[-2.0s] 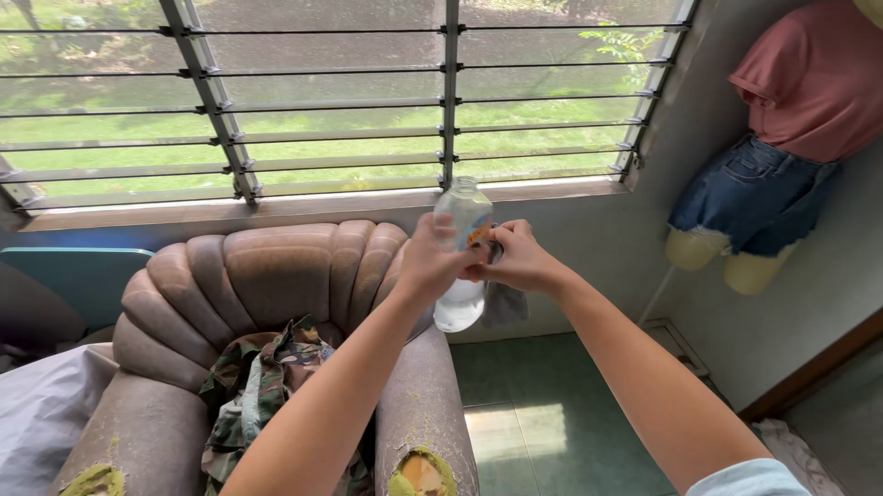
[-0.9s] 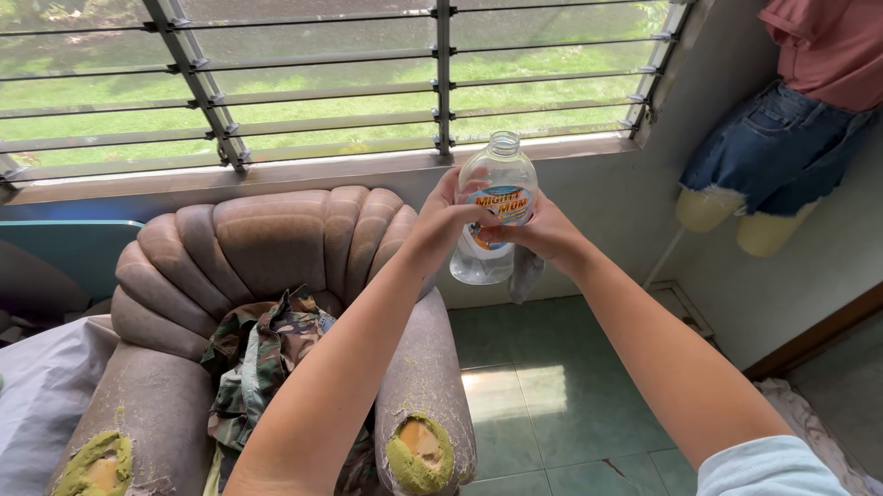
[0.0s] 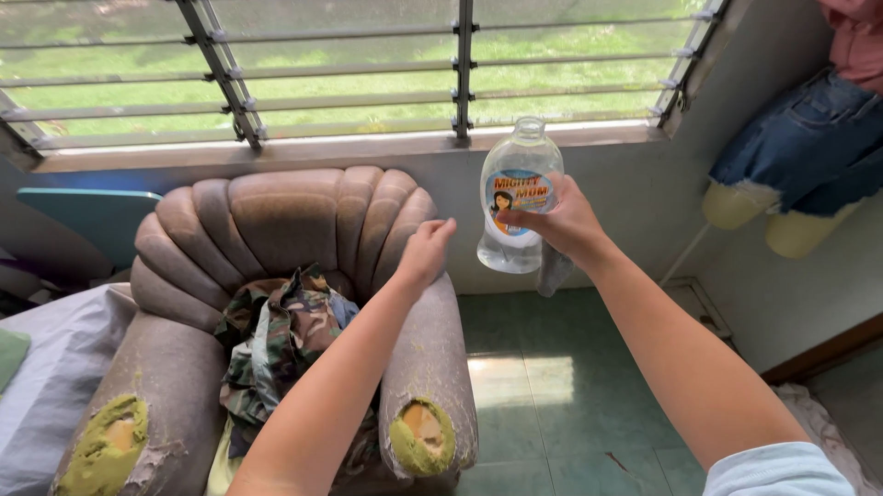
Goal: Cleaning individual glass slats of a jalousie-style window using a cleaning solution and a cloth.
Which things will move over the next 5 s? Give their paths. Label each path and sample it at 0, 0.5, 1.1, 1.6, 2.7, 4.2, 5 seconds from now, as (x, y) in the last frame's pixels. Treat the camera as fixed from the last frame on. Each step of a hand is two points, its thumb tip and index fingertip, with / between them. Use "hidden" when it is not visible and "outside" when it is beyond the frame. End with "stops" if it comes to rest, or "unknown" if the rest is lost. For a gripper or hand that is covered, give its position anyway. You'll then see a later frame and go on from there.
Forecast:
clear Mighty Mom bottle: (519, 197) (536, 212) (613, 236) (632, 196) (602, 149) (550, 174) (553, 139)
gray cleaning cloth: (555, 267) (572, 284) (646, 315) (660, 264) (644, 190) (586, 197) (588, 162)
worn brown armchair: (287, 309) (287, 309) (287, 309) (287, 309) (445, 296) (408, 294) (447, 257)
left hand: (452, 222)/(447, 224) (426, 318)/(406, 311) (445, 309)/(421, 298) (442, 298)/(419, 292) (474, 316)/(447, 322) (465, 356)/(458, 395) (495, 328)/(486, 360)
right hand: (500, 219)/(508, 195) (517, 233)/(523, 213) (591, 255)/(594, 237) (615, 210)/(614, 195) (602, 167)/(588, 149) (552, 183)/(542, 172) (557, 148)/(542, 139)

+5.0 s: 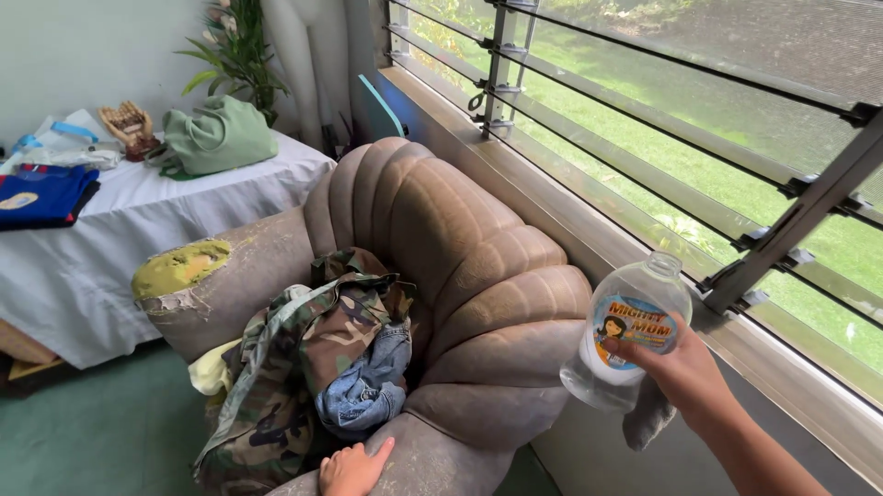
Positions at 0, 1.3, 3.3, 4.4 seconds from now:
clear Mighty Mom bottle: (629, 332) (637, 315) (645, 259) (654, 234)
gray cleaning cloth: (648, 416) (650, 397) (681, 342) (696, 313)
worn brown armchair: (386, 314) (377, 335) hidden (448, 371)
left hand: (391, 441)/(361, 455) (416, 426)/(406, 448) unknown
right hand: (612, 345)/(622, 320) (618, 329)/(631, 306) (629, 275)/(628, 250) (642, 255)/(639, 230)

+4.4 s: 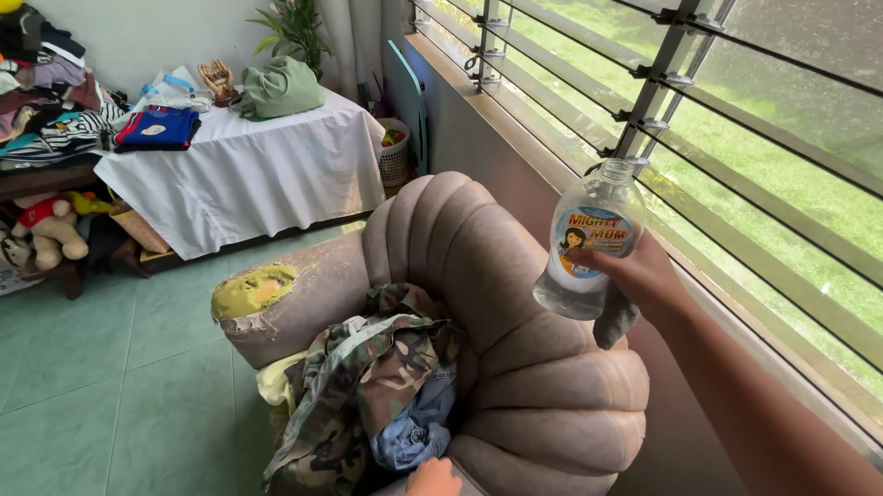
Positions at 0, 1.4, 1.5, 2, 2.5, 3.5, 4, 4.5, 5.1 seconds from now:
clear Mighty Mom bottle: (593, 240) (523, 330) (521, 327) (446, 325) (367, 338) (402, 327) (423, 355) (395, 375) (404, 420)
gray cleaning cloth: (615, 317) (510, 431) (505, 428) (421, 431) (325, 435) (345, 412) (356, 420) (317, 419) (320, 456)
worn brown armchair: (428, 338) (409, 339) stops
left hand: (453, 493)/(446, 489) (268, 381)/(260, 362) (270, 385)/(261, 366) (246, 346)/(245, 328) (205, 315)/(207, 295) (280, 274)/(285, 258) (320, 255)/(328, 240) (365, 234)/(376, 221) (393, 237)/(401, 230)
right hand: (577, 258)/(584, 234) (495, 339)/(520, 311) (491, 336)/(518, 308) (416, 330)/(449, 306) (337, 334)/(379, 320) (376, 316)/(415, 315) (401, 333)/(444, 352) (378, 347)/(423, 370) (387, 388)/(433, 426)

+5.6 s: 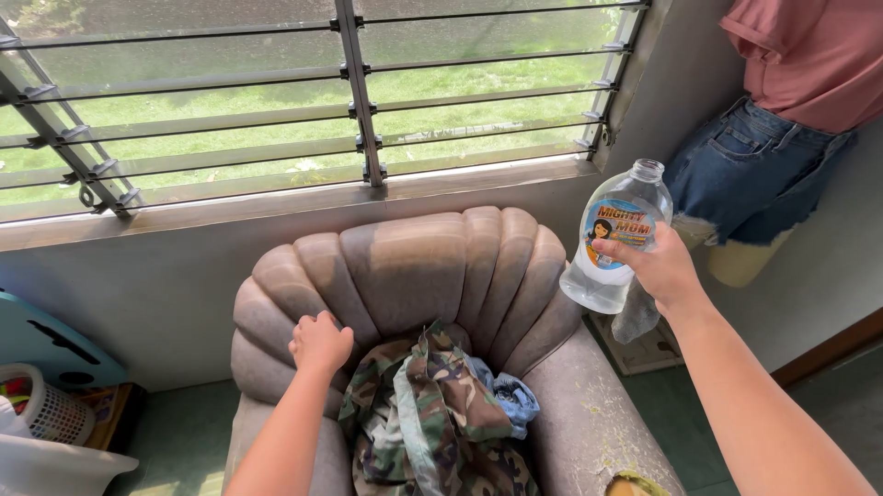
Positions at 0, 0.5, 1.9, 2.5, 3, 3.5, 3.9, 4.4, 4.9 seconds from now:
clear Mighty Mom bottle: (618, 237) (612, 250) (618, 259) (624, 215) (609, 211) (576, 206) (527, 192) (488, 147) (476, 113)
gray cleaning cloth: (636, 314) (631, 330) (648, 337) (657, 289) (652, 280) (622, 267) (576, 242) (536, 179) (527, 141)
left hand: (344, 330)/(329, 321) (353, 329)/(337, 311) (378, 349)/(348, 314) (424, 298)/(387, 262) (500, 255)/(460, 220) (540, 264)/(499, 208) (546, 216)/(503, 179) (507, 163)/(478, 140) (501, 124)/(471, 108)
right hand: (598, 247)/(606, 226) (590, 259)/(605, 238) (597, 270)/(600, 247) (607, 226)/(607, 206) (597, 222)/(588, 206) (568, 214)/(560, 202) (523, 197)/(526, 184) (484, 152)/(481, 146) (500, 102)/(499, 118)

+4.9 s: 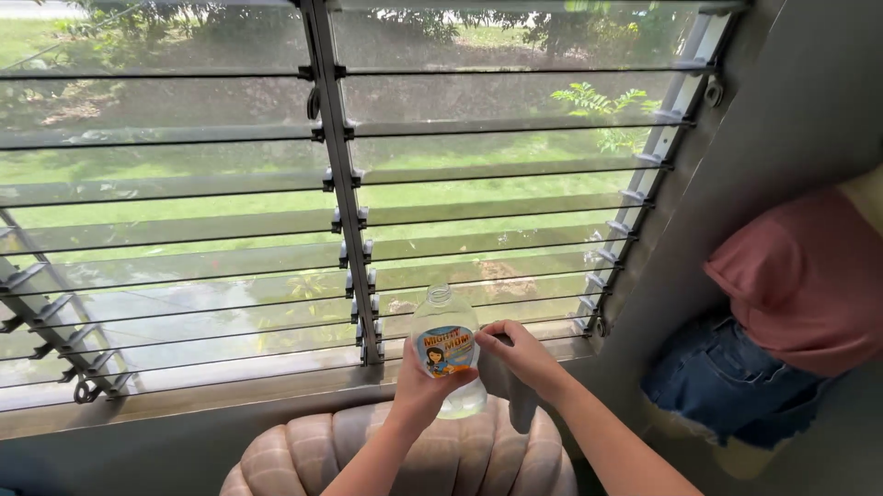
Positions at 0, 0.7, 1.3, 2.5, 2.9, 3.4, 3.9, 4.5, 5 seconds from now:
clear Mighty Mom bottle: (448, 351) (465, 355) (502, 333) (575, 233) (555, 204) (542, 147) (525, 123) (529, 100) (520, 97)
gray cleaning cloth: (510, 383) (522, 354) (542, 338) (606, 264) (599, 220) (580, 144) (569, 111) (591, 78) (586, 64)
left hand: (475, 375)/(444, 339) (484, 382)/(475, 344) (522, 361)/(516, 325) (595, 254)/(580, 223) (582, 221)/(553, 194) (572, 157)/(534, 137) (551, 139)/(505, 121) (552, 123)/(506, 92) (538, 125)/(500, 85)
right hand: (480, 336)/(482, 335) (524, 329)/(533, 294) (537, 317)/(525, 312) (599, 237)/(583, 234) (591, 195)/(573, 195) (590, 111)/(565, 123) (592, 75)/(570, 74) (592, 37)/(585, 38) (600, 11)/(576, 22)

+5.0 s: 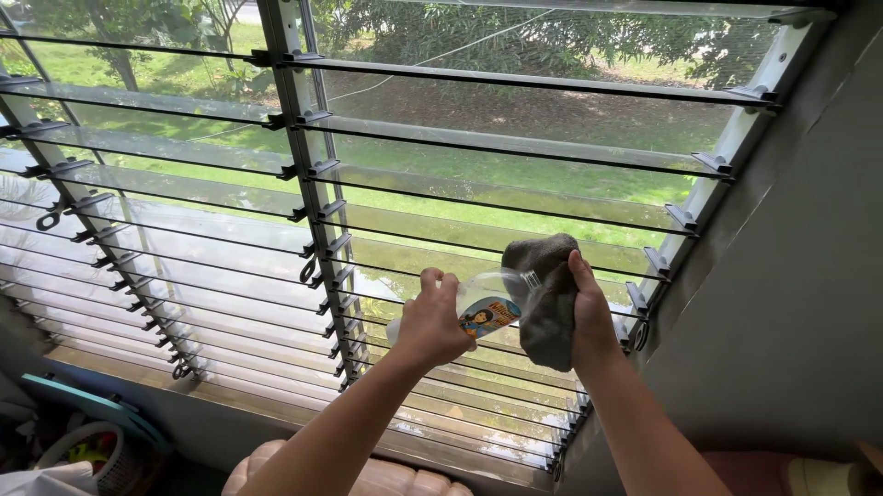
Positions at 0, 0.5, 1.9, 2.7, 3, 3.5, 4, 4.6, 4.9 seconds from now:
clear Mighty Mom bottle: (469, 309) (448, 291) (429, 278) (426, 272) (440, 284) (462, 272) (455, 267) (450, 260) (445, 264)
gray cleaning cloth: (546, 300) (513, 313) (488, 320) (485, 308) (509, 289) (526, 231) (600, 135) (623, 81) (614, 85)
left hand: (475, 348)/(455, 287) (443, 307)/(459, 267) (446, 277)/(458, 266) (437, 262)/(447, 255) (440, 304)/(439, 263) (486, 298)/(448, 264) (478, 294)/(441, 261) (476, 284)/(437, 254) (471, 286)/(433, 255)
right hand: (577, 250)/(553, 247) (535, 270)/(511, 264) (506, 276)/(481, 274) (510, 264)/(489, 259) (507, 245)/(499, 233) (563, 188)/(537, 182) (615, 114)/(651, 82) (591, 86)/(590, 64) (578, 75)/(582, 67)

